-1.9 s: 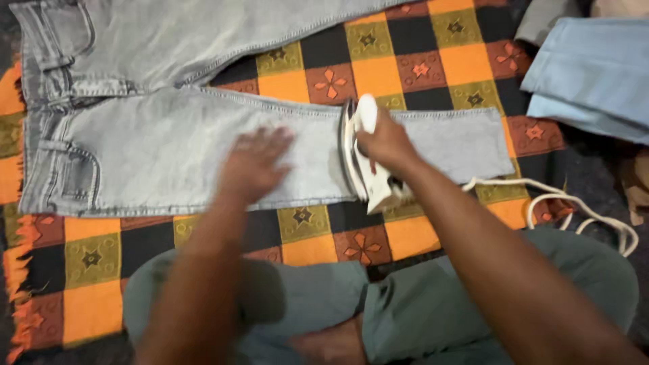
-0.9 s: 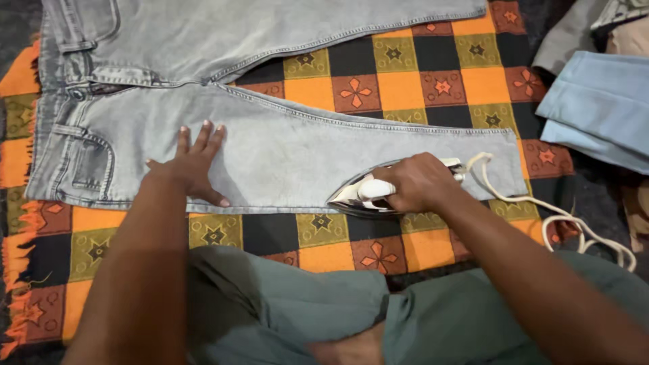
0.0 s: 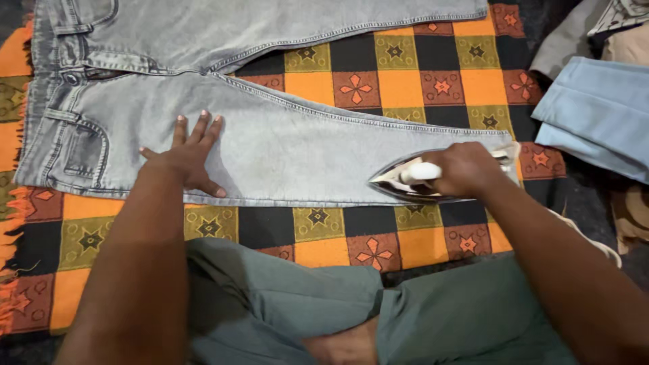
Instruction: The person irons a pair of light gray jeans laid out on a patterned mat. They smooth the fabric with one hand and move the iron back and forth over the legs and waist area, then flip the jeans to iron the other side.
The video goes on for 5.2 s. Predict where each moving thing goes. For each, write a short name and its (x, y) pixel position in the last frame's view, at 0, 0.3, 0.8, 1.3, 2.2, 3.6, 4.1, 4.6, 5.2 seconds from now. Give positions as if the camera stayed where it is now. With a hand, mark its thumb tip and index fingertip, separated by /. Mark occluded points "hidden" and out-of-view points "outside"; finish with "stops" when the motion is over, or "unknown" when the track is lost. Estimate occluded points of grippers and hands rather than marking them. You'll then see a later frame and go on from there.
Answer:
white corded clothes iron: (434, 175) (428, 178) (371, 174) (346, 177) (311, 164) (306, 122) (351, 120) (408, 127) (447, 139)
left hand: (223, 199)/(220, 120) (221, 200)/(219, 120) (220, 201)/(219, 120) (218, 201)/(216, 118) (216, 200)/(215, 120) (215, 204)/(212, 120) stops
right hand: (429, 181)/(422, 165) (422, 183)/(415, 169) (370, 175)/(363, 165) (346, 176)/(336, 165) (306, 156)/(307, 143) (302, 115)/(305, 101) (343, 112)/(350, 101) (405, 118)/(408, 105) (444, 127)/(447, 117)

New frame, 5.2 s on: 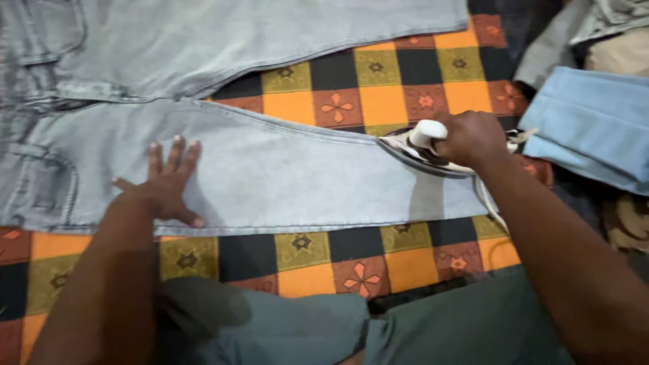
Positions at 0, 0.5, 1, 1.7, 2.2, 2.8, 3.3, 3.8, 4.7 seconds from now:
white corded clothes iron: (442, 148) (456, 145) (403, 157) (319, 173) (308, 181) (383, 195) (289, 194) (237, 193) (235, 166)
left hand: (202, 228)/(197, 145) (203, 226)/(199, 142) (200, 224)/(196, 138) (198, 221)/(195, 139) (196, 224)/(191, 144) (153, 240)/(128, 198) (137, 231)/(116, 196) (60, 136)/(16, 123) (74, 151)/(35, 130)
right hand: (438, 136)/(441, 125) (452, 134)/(451, 122) (403, 154)/(392, 141) (306, 167)/(312, 156) (300, 176)/(299, 158) (378, 189)/(375, 180) (278, 186)/(281, 175) (228, 187)/(229, 177) (218, 154)/(234, 147)

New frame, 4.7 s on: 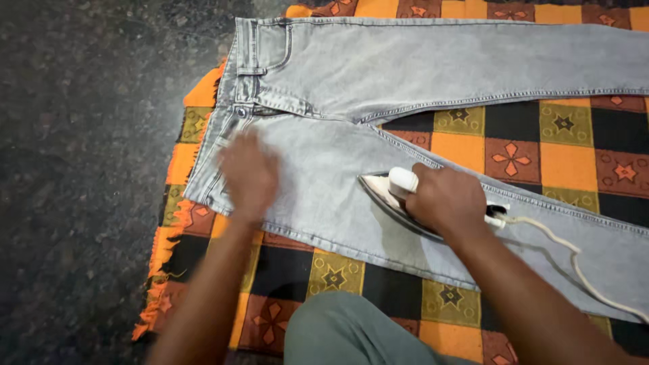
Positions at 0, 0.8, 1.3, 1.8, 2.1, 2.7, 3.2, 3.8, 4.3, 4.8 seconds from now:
white corded clothes iron: (419, 202) (391, 238) (355, 219) (331, 212) (311, 213) (280, 209) (289, 208) (353, 222) (405, 230) (371, 224)
left hand: (275, 152)/(254, 129) (261, 189)/(262, 163) (237, 182)/(234, 156) (223, 181)/(225, 156) (209, 177)/(207, 154) stops
right hand: (407, 187)/(420, 182) (390, 235)/(387, 221) (345, 207)/(352, 198) (320, 199)/(327, 190) (304, 201)/(308, 191) (266, 195)/(279, 188) (286, 195)/(290, 188) (342, 206)/(352, 200) (392, 220)/(407, 211) (364, 214)/(371, 206)

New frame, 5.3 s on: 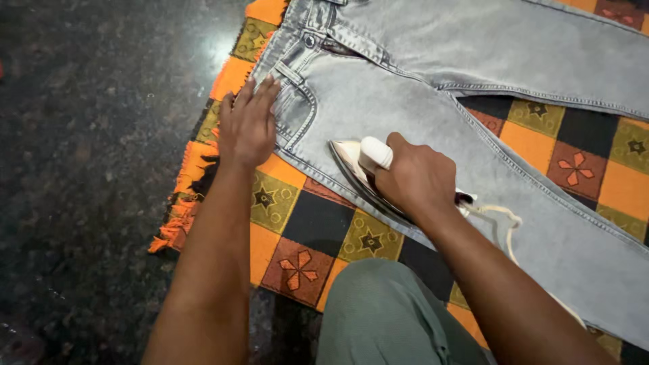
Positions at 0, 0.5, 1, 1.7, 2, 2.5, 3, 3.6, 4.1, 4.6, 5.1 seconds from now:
white corded clothes iron: (388, 177) (394, 184) (372, 164) (396, 188) (369, 173) (336, 150) (374, 183) (384, 198) (482, 255) (435, 215) (413, 174)
left hand: (269, 112)/(277, 82) (268, 114)/(276, 83) (267, 115)/(275, 82) (256, 107)/(266, 78) (252, 103)/(263, 76) (251, 102)/(262, 79) (253, 104)/(265, 81) (257, 104)/(268, 84) (260, 112)/(268, 84) (347, 146)/(339, 115) (332, 131)/(338, 102)
right hand: (376, 163)/(394, 158) (391, 178)/(401, 162) (361, 135)/(373, 134) (389, 185)/(388, 167) (343, 158)/(361, 159) (307, 125)/(335, 136) (371, 189)/(372, 177) (379, 202)/(378, 187) (477, 257)/(471, 242) (428, 213)/(430, 205) (409, 161)/(415, 158)

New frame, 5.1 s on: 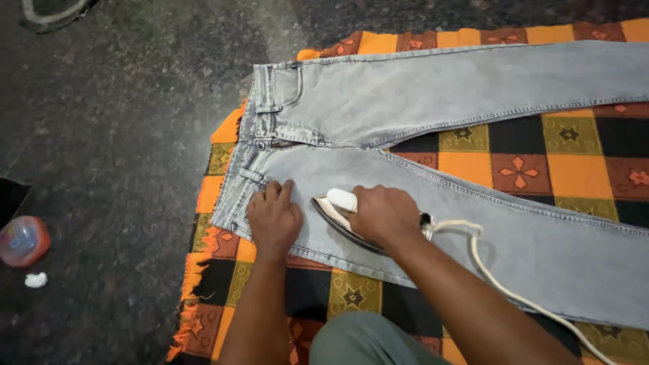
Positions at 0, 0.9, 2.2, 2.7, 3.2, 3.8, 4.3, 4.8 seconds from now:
white corded clothes iron: (361, 218) (340, 186) (301, 163) (327, 185) (315, 165) (368, 198) (380, 194) (381, 198)
left hand: (291, 204)/(289, 181) (279, 189)/(256, 167) (272, 186)/(249, 168) (265, 188)/(247, 171) (269, 187)/(265, 168) (267, 189)/(262, 171) (273, 188)/(269, 171) (276, 190)/(270, 177)
right hand: (352, 209)/(360, 203) (328, 174)/(333, 165) (272, 151)/(291, 143) (312, 171)/(320, 163) (295, 151)/(310, 143) (357, 186)/(366, 181) (370, 181)/(380, 176) (370, 200)/(372, 162)

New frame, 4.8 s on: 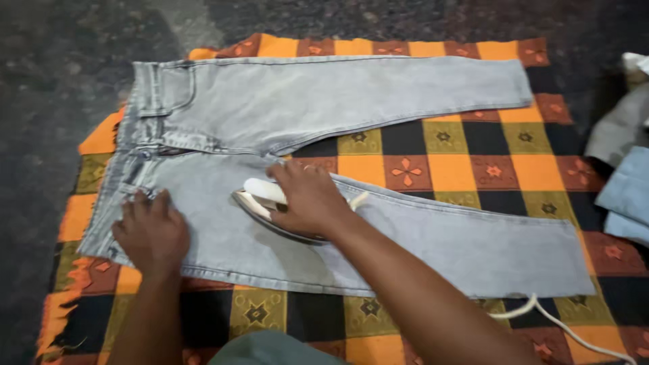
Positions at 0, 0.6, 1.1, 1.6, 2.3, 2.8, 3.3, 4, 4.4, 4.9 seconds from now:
white corded clothes iron: (286, 210) (294, 208) (294, 208) (301, 212) (354, 214) (360, 186) (372, 208) (387, 206) (406, 211) (456, 216)
left hand: (171, 208)/(163, 195) (192, 215)/(172, 190) (192, 218)/(174, 195) (192, 219)/(174, 196) (275, 197)/(285, 174) (287, 204)/(288, 171) (284, 202)/(287, 168) (288, 205)/(289, 169) (294, 201)/(288, 170) (290, 204)/(284, 170)
right hand: (273, 213)/(273, 174) (481, 230)/(489, 222) (315, 206)/(316, 183) (297, 201)/(305, 194) (355, 202)/(360, 195) (360, 177)/(364, 171) (373, 202)/(378, 193) (392, 197)/(394, 191) (413, 205)/(414, 199) (460, 205)/(460, 200)

